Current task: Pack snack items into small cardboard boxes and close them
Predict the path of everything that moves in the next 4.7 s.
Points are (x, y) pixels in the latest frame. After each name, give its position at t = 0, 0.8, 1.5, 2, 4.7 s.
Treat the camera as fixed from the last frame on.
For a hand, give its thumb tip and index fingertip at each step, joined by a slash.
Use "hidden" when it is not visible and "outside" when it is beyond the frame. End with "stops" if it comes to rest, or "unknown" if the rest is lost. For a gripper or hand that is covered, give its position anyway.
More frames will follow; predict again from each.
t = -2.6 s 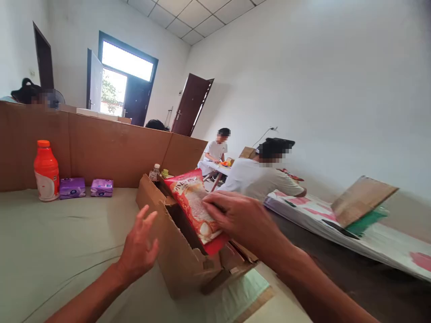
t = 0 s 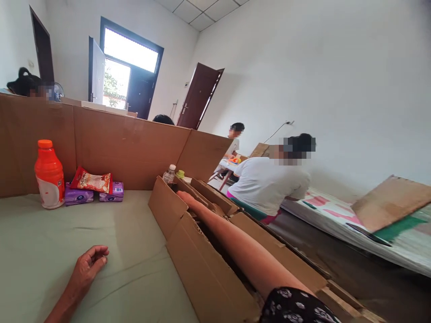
white and red snack bag: hidden (124, 184) (68, 204) stops

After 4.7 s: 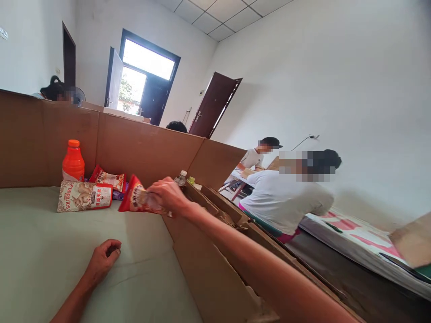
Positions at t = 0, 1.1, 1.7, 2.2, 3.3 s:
red snack packet: (143, 197) (126, 201) stops
small cardboard box: (219, 205) (219, 205) (206, 196) (213, 192) (212, 203)
right hand: (151, 192)/(147, 194) (204, 207)/(205, 203) (213, 198)/(215, 195) (220, 190)/(223, 188) (220, 159)/(213, 158)

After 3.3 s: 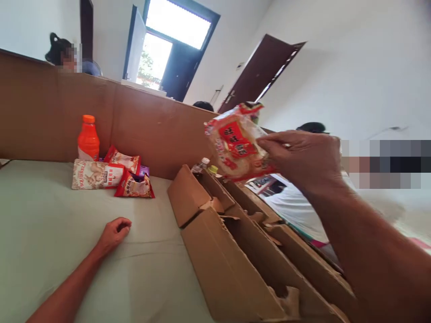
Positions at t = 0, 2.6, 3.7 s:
rice cracker bag: (239, 144) (83, 185) (83, 185)

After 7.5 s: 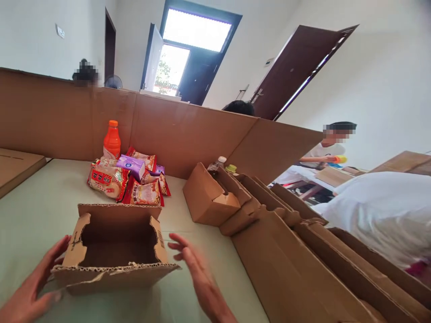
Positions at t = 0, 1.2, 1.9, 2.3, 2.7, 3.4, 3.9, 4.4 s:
purple tissue pack: (131, 166) (139, 161) (122, 204) (120, 213) (119, 207) hidden hidden hidden
small cardboard box: (116, 251) (125, 215) (116, 222) (116, 217) (119, 215) (122, 215) (120, 224) (42, 226)
left hand: (61, 286)/(66, 240) (90, 234)/(88, 209) (89, 214)/(85, 199) (94, 217)/(89, 202) (93, 217)/(86, 194) (102, 204)/(108, 191) (94, 247)/(100, 215) (7, 244)/(2, 225)
right hand: (186, 250)/(170, 238) (143, 166)/(146, 153) (132, 213)/(128, 195) (137, 218)/(131, 216) (135, 195)/(134, 188) (144, 214)/(140, 207) (149, 222)/(139, 213) (99, 217)/(96, 208)

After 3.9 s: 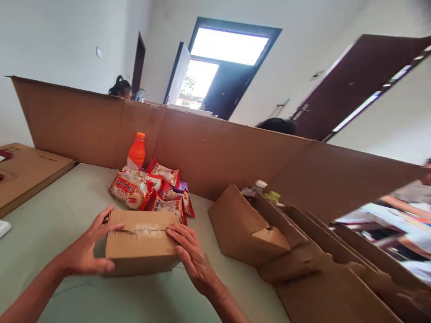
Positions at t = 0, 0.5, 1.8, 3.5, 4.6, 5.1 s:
rice cracker bag: (132, 189) (132, 189) (132, 189) (132, 189) (145, 176) (238, 170)
small cardboard box: (143, 240) (70, 229) hidden (58, 149) stops
small cardboard box: (246, 229) (246, 229) (246, 229) (147, 256) hidden hidden
left hand: (115, 261)/(123, 227) (37, 241)/(35, 222) (116, 232)/(115, 222) (115, 261)/(109, 214) unknown
right hand: (176, 246)/(165, 231) (119, 226)/(116, 217) (123, 228)/(121, 220) (273, 297)/(252, 279) (156, 182)/(161, 183) (264, 191)/(265, 204)

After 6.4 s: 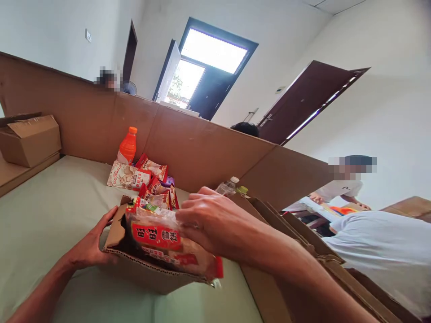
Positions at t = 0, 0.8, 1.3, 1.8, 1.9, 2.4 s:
rice cracker bag: (168, 242) (141, 240) (149, 236) hidden hidden hidden
small cardboard box: (154, 256) (150, 250) (145, 245) (153, 244) (153, 246) (154, 254)
right hand: (181, 220)/(198, 237) (164, 249)/(156, 241) (182, 277)/(183, 238) (178, 247)/(178, 220) (177, 259)/(171, 233) (185, 267)/(174, 239)

